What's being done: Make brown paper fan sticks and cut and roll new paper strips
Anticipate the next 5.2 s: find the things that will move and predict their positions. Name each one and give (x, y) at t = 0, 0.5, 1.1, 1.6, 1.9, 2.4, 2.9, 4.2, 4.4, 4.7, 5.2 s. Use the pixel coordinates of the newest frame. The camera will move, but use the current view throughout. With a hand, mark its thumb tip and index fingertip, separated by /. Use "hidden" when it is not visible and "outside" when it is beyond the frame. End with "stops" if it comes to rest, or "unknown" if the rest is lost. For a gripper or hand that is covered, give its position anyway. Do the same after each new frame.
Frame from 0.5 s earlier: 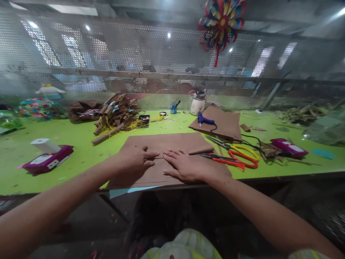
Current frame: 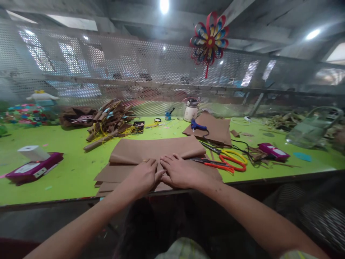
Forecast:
folded brown paper sheet: (157, 150) (156, 150) (158, 150) (157, 154) (156, 153) (152, 149) (148, 147) (146, 160) (142, 157) (139, 154) (131, 151)
left hand: (165, 173)/(161, 170) (167, 173)/(159, 168) (163, 173)/(157, 165) (130, 177)/(123, 171) (126, 173)/(117, 176) (170, 163)/(171, 157) (154, 159)/(161, 157) (160, 192)/(168, 180) (175, 188)/(172, 186) (179, 189)/(181, 180) (180, 174)/(176, 178)
right hand: (160, 177)/(159, 162) (180, 176)/(182, 160) (189, 169)/(192, 160) (191, 171)/(191, 162) (191, 171)/(192, 162) (186, 169)/(186, 161) (197, 175)/(194, 167) (201, 197)/(198, 175) (195, 193)/(193, 173) (187, 198)/(184, 177) (217, 175)/(214, 168)

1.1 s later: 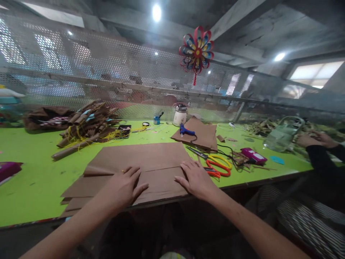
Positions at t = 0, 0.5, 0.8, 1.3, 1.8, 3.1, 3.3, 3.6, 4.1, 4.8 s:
folded brown paper sheet: (143, 158) (142, 162) (141, 162) (137, 158) (132, 155) (129, 169) (123, 167) (120, 163) (111, 161) (104, 161)
orange and black handled cutter: (211, 172) (211, 172) (211, 172) (211, 172) (211, 172) (211, 172) (211, 172) (211, 172) (211, 172) (201, 163)
left hand: (147, 183)/(142, 175) (108, 191)/(101, 183) (103, 186)/(92, 190) (156, 172)/(157, 165) (138, 168)/(147, 165) (144, 206)/(153, 191) (160, 201)/(157, 198) (165, 201)/(167, 191) (166, 184)/(162, 188) (160, 171)/(161, 174)
right hand: (176, 178)/(180, 167) (178, 180)/(179, 170) (178, 180)/(179, 170) (173, 178)/(174, 169) (184, 184)/(181, 176) (188, 208)/(185, 184) (182, 205)/(180, 183) (172, 211)/(171, 187) (204, 183)/(201, 176) (210, 167)/(208, 165)

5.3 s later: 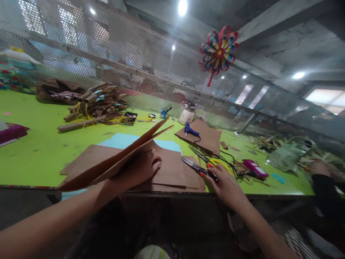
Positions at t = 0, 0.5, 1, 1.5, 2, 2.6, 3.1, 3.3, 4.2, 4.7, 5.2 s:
folded brown paper sheet: (137, 150) (137, 150) (134, 147) (135, 149) (136, 147) (134, 148) (120, 155) (118, 154) (118, 154) (118, 154) (120, 155)
orange and black handled cutter: (201, 170) (199, 170) (200, 167) (200, 167) (202, 180) (203, 188) (206, 193) (204, 191) (204, 197) (194, 195) (182, 192)
left hand: (161, 163)/(158, 168) (159, 162)/(158, 166) (161, 162)/(158, 166) (160, 162)/(159, 166) (161, 162)/(160, 164) (159, 170)/(162, 169) (156, 173)/(159, 160) stops
right hand: (208, 175)/(205, 172) (207, 176)/(205, 173) (207, 173)/(206, 170) (206, 172)/(205, 169) (207, 183)/(202, 177) (207, 190)/(199, 183) (210, 195)/(201, 185) (209, 194)/(201, 184) (212, 203)/(203, 192) (199, 198)/(191, 189) (187, 194)/(182, 188)

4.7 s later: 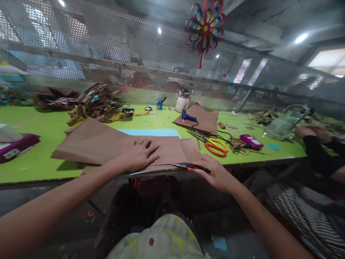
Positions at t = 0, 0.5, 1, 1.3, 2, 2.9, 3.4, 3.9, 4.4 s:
folded brown paper sheet: (121, 146) (124, 146) (125, 147) (124, 147) (127, 146) (146, 149) stops
orange and black handled cutter: (191, 167) (181, 166) (180, 169) (167, 168) (180, 161) (182, 166) (179, 167) (159, 170) (149, 174)
left hand: (158, 156)/(160, 146) (158, 156)/(160, 145) (156, 155)/(159, 146) (155, 155)/(159, 147) (164, 149)/(165, 145) (141, 155)/(147, 149) stops
right hand: (197, 170)/(190, 165) (187, 169)/(182, 165) (185, 172)/(178, 168) (172, 171)/(166, 167) (186, 164)/(181, 160) (186, 168)/(180, 163) (184, 170)/(177, 165) (163, 174)/(159, 170) (155, 177)/(150, 172)

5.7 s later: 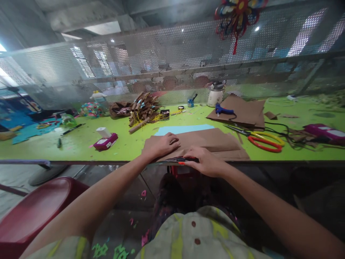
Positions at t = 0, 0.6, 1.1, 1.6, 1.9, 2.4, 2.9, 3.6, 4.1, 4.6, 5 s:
folded brown paper sheet: (186, 142) (187, 143) (190, 142) (190, 142) (190, 141) (185, 143) (183, 142) (179, 142) (180, 143) (183, 138) (184, 122)
orange and black handled cutter: (181, 160) (176, 164) (175, 164) (173, 164) (165, 172) (248, 141) (228, 127) (237, 130) stops
left hand: (181, 143)/(180, 142) (181, 144)/(180, 141) (181, 144)/(180, 141) (181, 144)/(179, 140) (181, 143)/(180, 140) (180, 145)/(179, 140) (183, 149)/(182, 152) (190, 156)/(189, 149) (184, 155)/(189, 151) (172, 141)/(170, 144) (172, 122)/(175, 126)
right hand: (184, 164)/(182, 162) (175, 165)/(175, 165) (170, 166)/(166, 162) (165, 167)/(162, 162) (159, 177)/(162, 173) (252, 144)/(245, 140) (232, 130)/(231, 129) (224, 147)/(210, 142) (225, 146)/(212, 144) (224, 141)/(218, 142) (224, 140)/(220, 141)

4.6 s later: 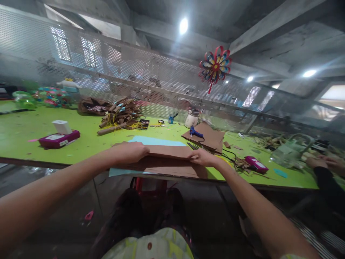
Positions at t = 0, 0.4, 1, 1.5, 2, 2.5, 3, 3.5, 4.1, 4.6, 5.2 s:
folded brown paper sheet: (156, 151) (161, 137) (160, 146) (161, 139) (161, 138) (164, 149) (162, 149) (156, 150) (157, 154) (162, 155) (165, 156)
left hand: (145, 152)/(142, 156) (150, 134)/(152, 138) (134, 151)/(138, 136) (154, 175)/(159, 161) (155, 169)/(159, 159) (154, 163)/(154, 157) (149, 158)/(146, 161) (149, 152)/(151, 145) (149, 154)/(151, 147) (155, 156)/(156, 152) (153, 152)/(153, 147)
right hand: (191, 160)/(187, 160) (192, 159)/(189, 160) (198, 155)/(192, 151) (199, 155)/(193, 152) (201, 151)/(196, 149) (200, 158)/(193, 154) (178, 174)/(176, 178) (156, 179)/(153, 175) (180, 172)/(170, 168) (179, 162)/(173, 161) (184, 164)/(177, 164)

